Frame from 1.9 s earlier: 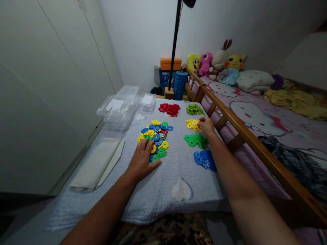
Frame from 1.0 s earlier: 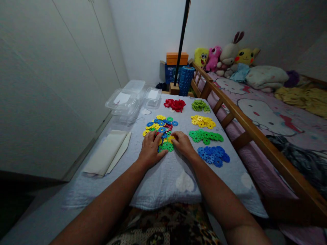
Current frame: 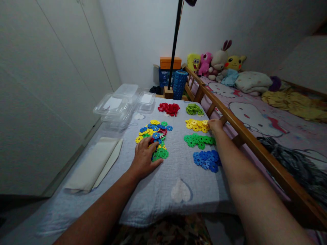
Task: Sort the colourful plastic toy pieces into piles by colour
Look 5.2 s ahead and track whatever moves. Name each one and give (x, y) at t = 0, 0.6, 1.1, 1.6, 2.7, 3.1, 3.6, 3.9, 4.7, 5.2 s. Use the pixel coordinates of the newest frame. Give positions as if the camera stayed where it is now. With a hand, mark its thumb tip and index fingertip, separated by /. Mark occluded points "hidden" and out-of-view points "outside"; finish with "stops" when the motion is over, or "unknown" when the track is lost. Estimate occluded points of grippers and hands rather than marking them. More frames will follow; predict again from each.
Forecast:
green plastic flower disc: hidden (164, 153) (164, 149) (188, 135) hidden hidden hidden hidden hidden hidden
green plastic flower disc: hidden hidden hidden (165, 154) (166, 151) (171, 146) (210, 138) (209, 139) hidden hidden
green plastic flower disc: hidden (157, 154) (157, 154) (157, 154) (157, 154) (157, 154) (157, 154) (157, 154) (158, 153) (166, 146)
left hand: (161, 159)/(159, 144) (153, 162)/(149, 140) (157, 158)/(151, 139) (156, 157)/(151, 140) (149, 163)/(149, 145) (151, 160)/(150, 145) (152, 157)/(151, 145) (152, 156)/(151, 144) (150, 160)/(149, 151) (150, 159)/(149, 151)
right hand: (206, 122)/(205, 121) (192, 125)/(190, 124) (163, 155)/(161, 148) (189, 134)/(189, 134) (164, 156)/(165, 150) (173, 146)/(174, 146) (212, 137)/(212, 135) (212, 138)/(210, 136) (158, 157)/(160, 151) (169, 147)/(169, 147)

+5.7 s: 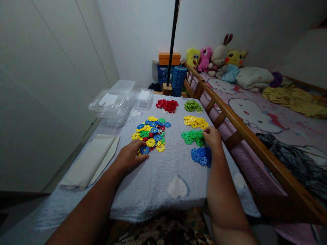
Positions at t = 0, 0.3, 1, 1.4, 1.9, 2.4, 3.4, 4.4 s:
yellow plastic flower disc: (160, 148) (160, 148) (161, 146) (166, 147) (198, 119) (201, 121) hidden hidden
green plastic flower disc: hidden hidden hidden (166, 140) (166, 140) (166, 140) (167, 139) (199, 135)
right hand: (203, 133)/(203, 133) (201, 130)/(200, 130) (160, 150)/(162, 143) (168, 148)/(167, 142) (198, 118)/(200, 116) (203, 119)/(202, 118) (169, 140)/(169, 140) (202, 133)/(200, 131)

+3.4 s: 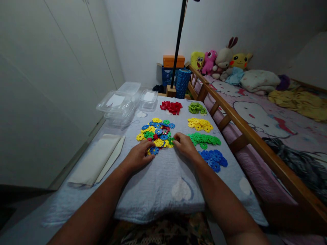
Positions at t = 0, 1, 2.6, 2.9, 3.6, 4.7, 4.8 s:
green plastic flower disc: (171, 141) (204, 138) hidden hidden hidden hidden hidden
yellow plastic flower disc: (169, 144) (169, 144) (200, 119) (202, 121) hidden hidden hidden
yellow plastic flower disc: hidden hidden (166, 144) (166, 144) (168, 144) (194, 121) (197, 120)
right hand: (173, 142)/(173, 141) (207, 135)/(204, 133) (202, 118)/(202, 117) (205, 119)/(203, 119) (168, 145)/(167, 140) (196, 122)/(195, 120) (199, 120)/(198, 118)

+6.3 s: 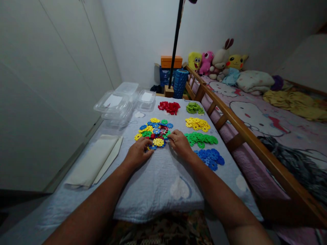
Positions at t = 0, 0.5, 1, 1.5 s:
blue plastic flower disc: (168, 140) (208, 145) (214, 153) hidden
right hand: (169, 139)/(166, 139) (210, 144)/(207, 142) (217, 157)/(215, 156) (189, 147)/(187, 146)

